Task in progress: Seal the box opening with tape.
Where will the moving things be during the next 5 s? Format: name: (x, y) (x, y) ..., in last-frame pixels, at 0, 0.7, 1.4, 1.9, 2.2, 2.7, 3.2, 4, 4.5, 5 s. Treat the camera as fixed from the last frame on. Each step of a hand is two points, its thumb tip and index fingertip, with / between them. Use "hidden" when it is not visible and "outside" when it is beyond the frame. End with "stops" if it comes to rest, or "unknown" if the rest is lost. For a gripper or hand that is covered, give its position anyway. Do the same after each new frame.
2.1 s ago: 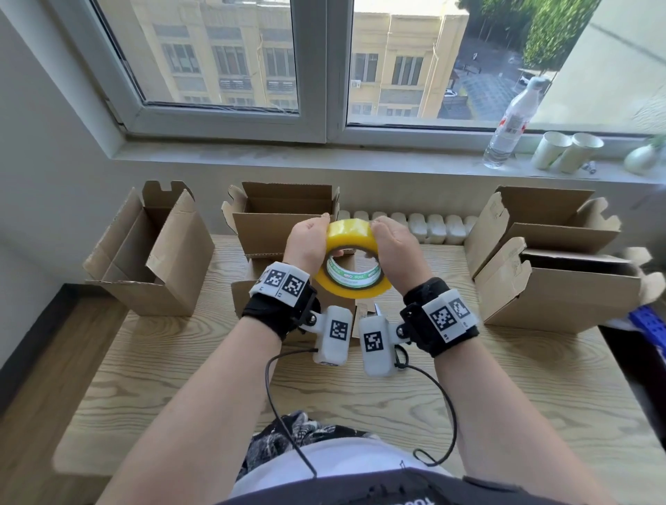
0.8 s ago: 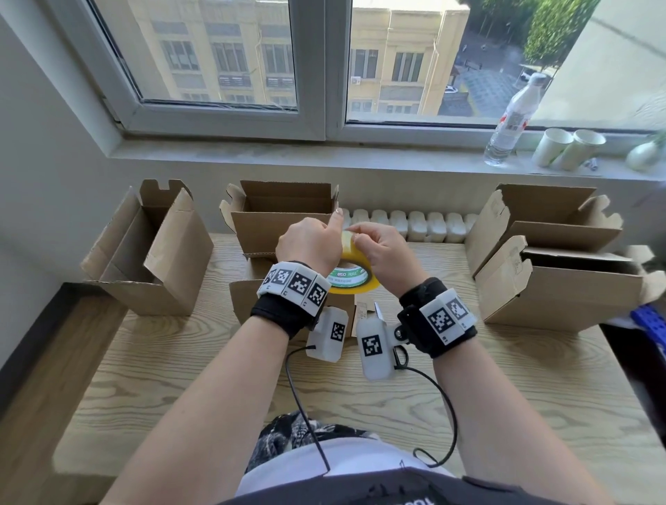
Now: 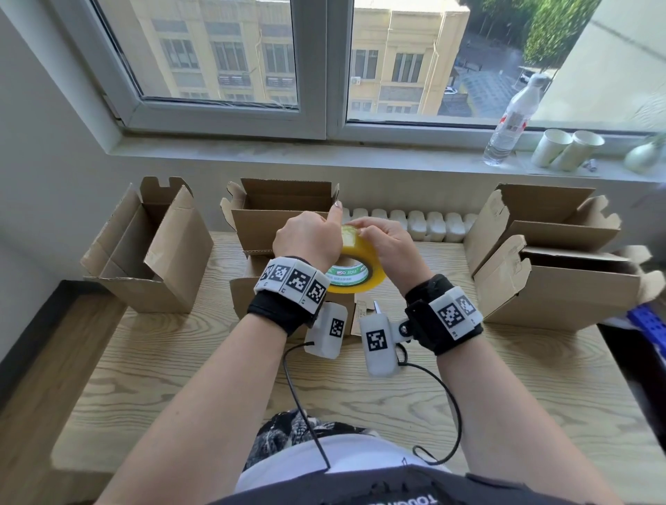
right hand: (360, 230)/(341, 237) (356, 231)/(344, 233) (355, 231)/(342, 234) (360, 236)/(340, 236) (358, 227)/(344, 235) (363, 233)/(344, 234) (358, 229)/(342, 232) (346, 233)/(336, 230) (351, 240)/(335, 230) (342, 235)/(337, 224)

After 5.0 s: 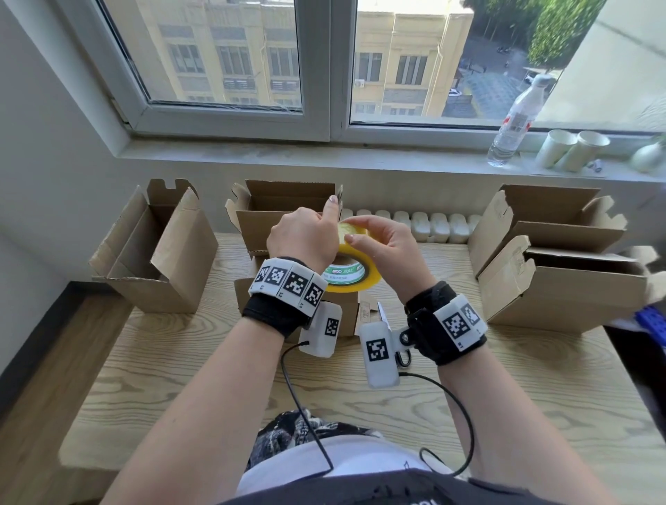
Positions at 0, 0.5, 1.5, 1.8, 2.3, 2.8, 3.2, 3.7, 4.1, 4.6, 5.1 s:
yellow tape roll: (348, 258) (347, 258) (348, 255) (344, 256) (340, 256) (336, 259) (333, 252) (333, 243) (338, 245) stops
left hand: (330, 194)/(326, 237) (332, 196)/(325, 233) (335, 199)/(326, 233) (330, 193)/(321, 230) (329, 194)/(316, 233) (331, 197)/(311, 231) (328, 190)/(310, 230) (321, 179)/(306, 222) (325, 182)/(311, 226) (324, 176)/(310, 222) (329, 180)/(315, 228)
right hand: (345, 235)/(340, 225) (350, 241)/(340, 226) (353, 244)/(342, 226) (344, 227)/(344, 219) (347, 232)/(341, 218) (339, 241)/(337, 227) (337, 237)/(334, 220) (359, 235)/(337, 210) (340, 229)/(339, 208) (347, 227)/(340, 204) (346, 229)/(343, 208)

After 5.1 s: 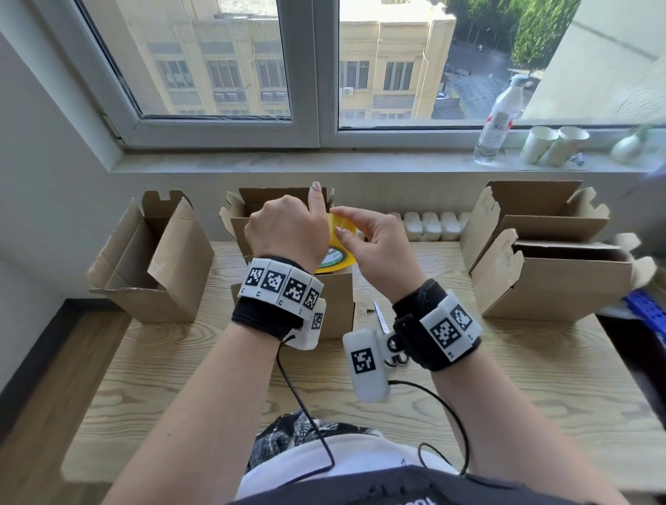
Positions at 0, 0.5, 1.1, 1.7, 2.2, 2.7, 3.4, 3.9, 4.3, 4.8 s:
yellow tape roll: (333, 244) (326, 238) (332, 251) (337, 253) (339, 252) (342, 255) (342, 241) (342, 237) (333, 234) (330, 235)
left hand: (318, 181)/(307, 229) (304, 170)/(301, 222) (309, 186)/(305, 235) (323, 188)/(309, 228) (328, 189)/(316, 234) (329, 199)/(321, 239) (331, 202)/(326, 232) (328, 198)/(322, 233) (317, 193)/(317, 229) (314, 194)/(314, 227)
right hand: (336, 228)/(332, 208) (350, 231)/(331, 199) (328, 235)/(326, 229) (340, 224)/(341, 229) (341, 220)/(342, 232) (358, 229)/(349, 232) (354, 222)/(359, 233) (356, 221)/(359, 234) (347, 227)/(349, 217) (345, 232)/(345, 216)

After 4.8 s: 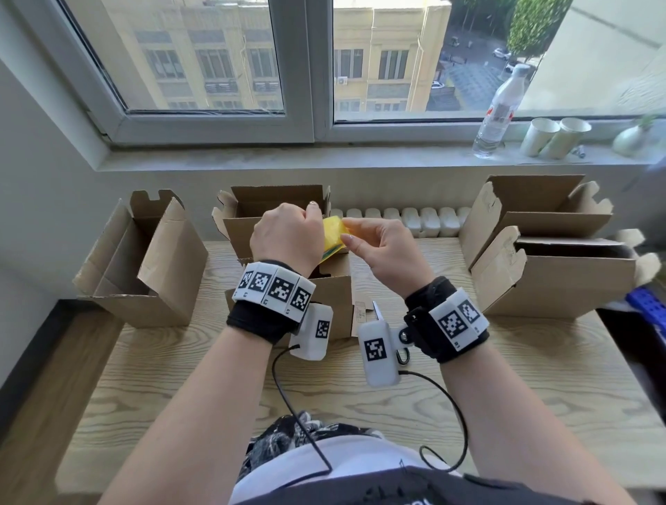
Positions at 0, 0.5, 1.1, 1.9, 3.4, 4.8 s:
yellow tape roll: (328, 238) (326, 245) (327, 241) (329, 250) (319, 257) (353, 263)
left hand: (309, 196)/(310, 230) (306, 202)/(309, 240) (312, 197)/(314, 234) (311, 206)/(311, 244) (316, 208)/(306, 243) (315, 222)/(328, 264)
right hand: (343, 236)/(343, 218) (354, 233)/(345, 221) (338, 237)/(347, 223) (347, 228)/(347, 225) (340, 231)/(351, 251) (450, 194)/(436, 210)

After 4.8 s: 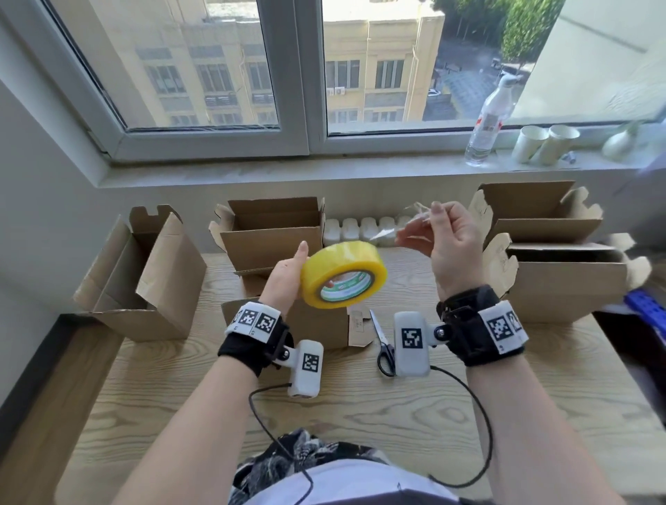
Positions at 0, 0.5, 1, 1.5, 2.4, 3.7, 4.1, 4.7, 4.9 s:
yellow tape roll: (343, 275) (353, 288) (407, 293) (405, 295) (436, 338) (403, 325) (406, 303) (370, 290) (371, 289)
small brown cardboard box: (290, 317) (290, 317) (290, 317) (290, 317) (290, 317) (290, 317) (290, 317) (293, 337) (292, 340)
left hand: (306, 236)/(320, 276) (330, 260)/(337, 269) (368, 232)/(382, 290) (406, 246)/(380, 280) (450, 246)/(442, 280) (397, 296)/(402, 306) (336, 318)/(316, 324) (314, 336)/(292, 313) (318, 370)/(293, 320)
right hand: (435, 206)/(422, 222) (479, 228)/(463, 238) (465, 194)/(452, 211) (558, 215)/(539, 221) (446, 264)/(445, 280) (409, 333)/(408, 318) (407, 310)/(411, 308) (374, 298)/(380, 291) (370, 297)/(379, 288)

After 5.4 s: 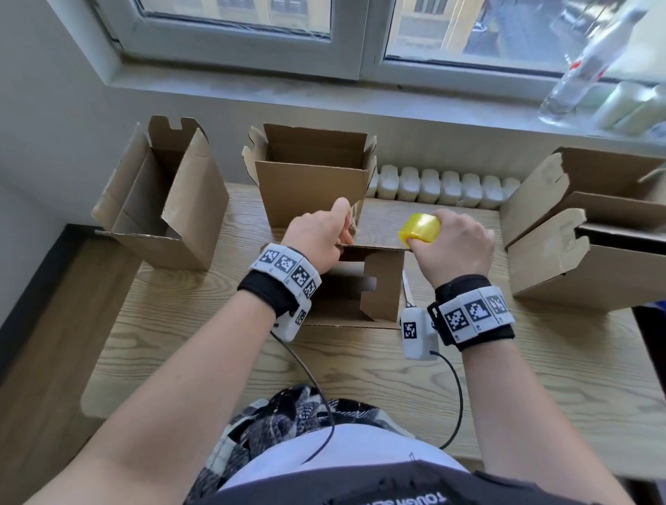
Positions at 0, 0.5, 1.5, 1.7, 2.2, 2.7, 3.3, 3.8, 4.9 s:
yellow tape roll: (421, 229) (401, 214) (412, 206) (402, 220) (388, 225) (398, 223) (429, 232) (412, 241) (396, 241)
small brown cardboard box: (341, 284) (350, 247) (344, 243) (343, 244) (343, 242) (346, 241) (350, 244) (330, 243) (300, 239)
left hand: (336, 246)/(346, 226) (342, 209)/(350, 193) (342, 245)/(329, 215) (342, 240)/(323, 214) (325, 205)/(321, 219) (335, 226)/(338, 236) (374, 227)/(372, 236) (355, 235)/(349, 241) (327, 224)/(323, 231)
right hand: (412, 234)/(432, 226) (354, 268)/(415, 184) (395, 199)/(423, 201) (385, 214)/(408, 215) (370, 220)/(391, 218) (380, 220)/(401, 217) (415, 224)/(438, 231) (401, 223)/(424, 237) (357, 233)/(389, 236)

